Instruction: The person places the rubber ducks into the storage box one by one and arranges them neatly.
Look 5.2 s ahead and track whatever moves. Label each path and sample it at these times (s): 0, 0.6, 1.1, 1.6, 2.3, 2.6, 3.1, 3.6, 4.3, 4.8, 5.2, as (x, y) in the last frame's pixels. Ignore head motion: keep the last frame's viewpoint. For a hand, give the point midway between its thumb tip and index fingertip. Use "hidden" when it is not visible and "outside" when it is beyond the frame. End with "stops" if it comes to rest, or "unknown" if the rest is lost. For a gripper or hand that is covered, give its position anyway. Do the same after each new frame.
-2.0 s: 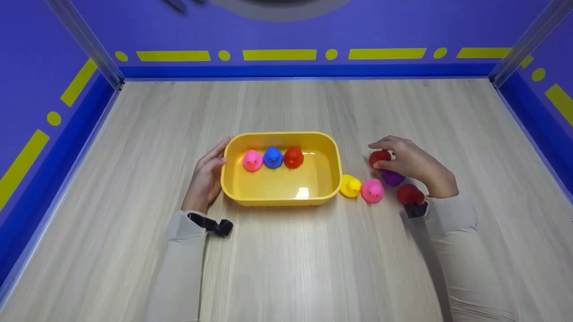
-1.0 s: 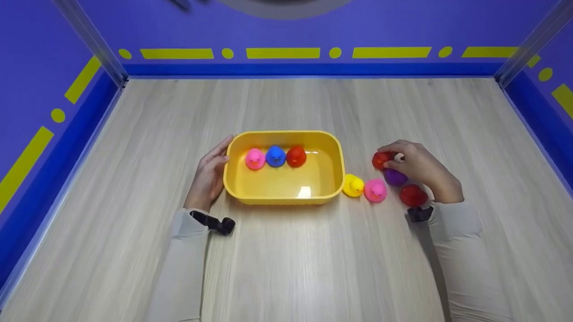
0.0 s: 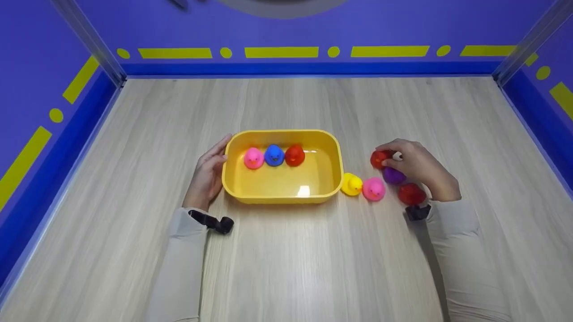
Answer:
red rubber duck: (380, 159) (379, 158) (375, 154) (370, 145) (358, 141) (353, 140) (345, 137) (335, 137) (322, 142) (313, 148) (312, 152)
right hand: (383, 162) (381, 162) (377, 158) (373, 152) (361, 147) (356, 147) (347, 144) (337, 144) (327, 148) (319, 152) (317, 154)

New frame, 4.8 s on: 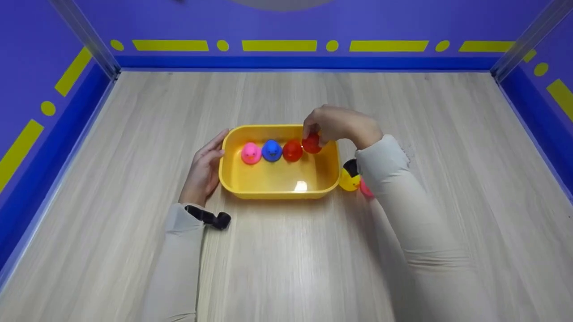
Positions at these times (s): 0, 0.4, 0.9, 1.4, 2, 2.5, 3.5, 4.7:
right hand: (317, 148) (315, 149) (318, 151) (318, 152) (319, 155) (318, 155) (321, 143) (363, 148)

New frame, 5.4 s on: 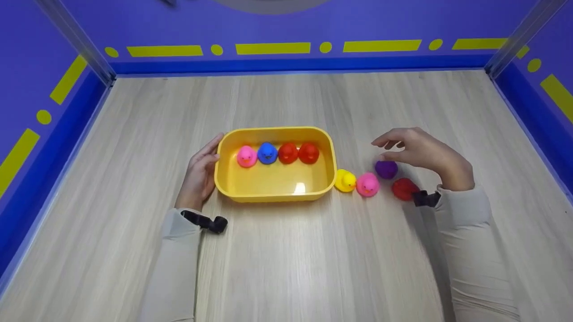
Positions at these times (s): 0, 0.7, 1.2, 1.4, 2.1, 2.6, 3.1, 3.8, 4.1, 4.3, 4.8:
purple rubber duck: (386, 168) (386, 168) (385, 167) (384, 167) (384, 167) (381, 165) (378, 160) (366, 153) (358, 148) (353, 146) (342, 144)
right hand: (381, 156) (390, 167) (390, 170) (389, 169) (389, 172) (389, 168) (384, 164) (372, 156) (364, 152) (359, 151) (347, 147)

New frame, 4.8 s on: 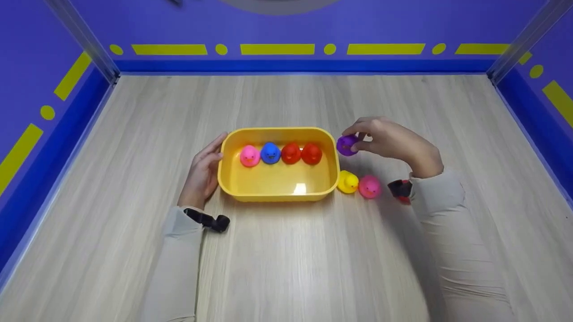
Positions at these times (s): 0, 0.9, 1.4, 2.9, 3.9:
purple rubber duck: (347, 145) (321, 143) (302, 147) (259, 173) (253, 178)
right hand: (351, 149) (324, 149) (306, 152) (263, 174) (257, 178)

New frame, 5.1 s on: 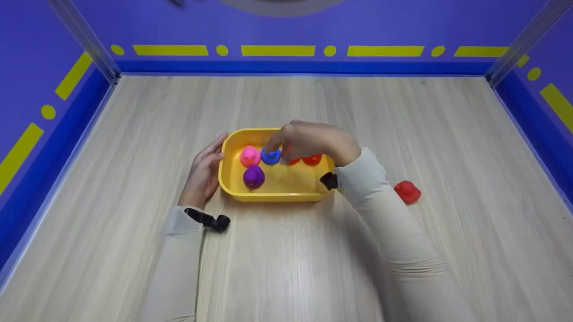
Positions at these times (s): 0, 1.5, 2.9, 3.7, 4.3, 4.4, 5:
right hand: (278, 164) (339, 169) (364, 187) (369, 191) (371, 192) (372, 192) (372, 185)

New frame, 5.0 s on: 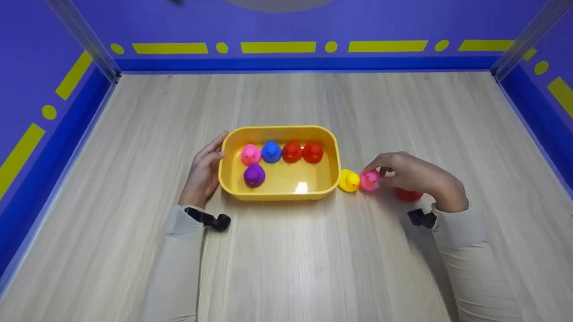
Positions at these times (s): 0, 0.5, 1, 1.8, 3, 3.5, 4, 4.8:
pink rubber duck: (370, 181) (368, 172) (363, 165) (353, 158) (324, 154) (309, 155) (299, 153) (287, 162)
right hand: (374, 183) (373, 177) (368, 170) (358, 165) (329, 163) (313, 162) (302, 160) (289, 167)

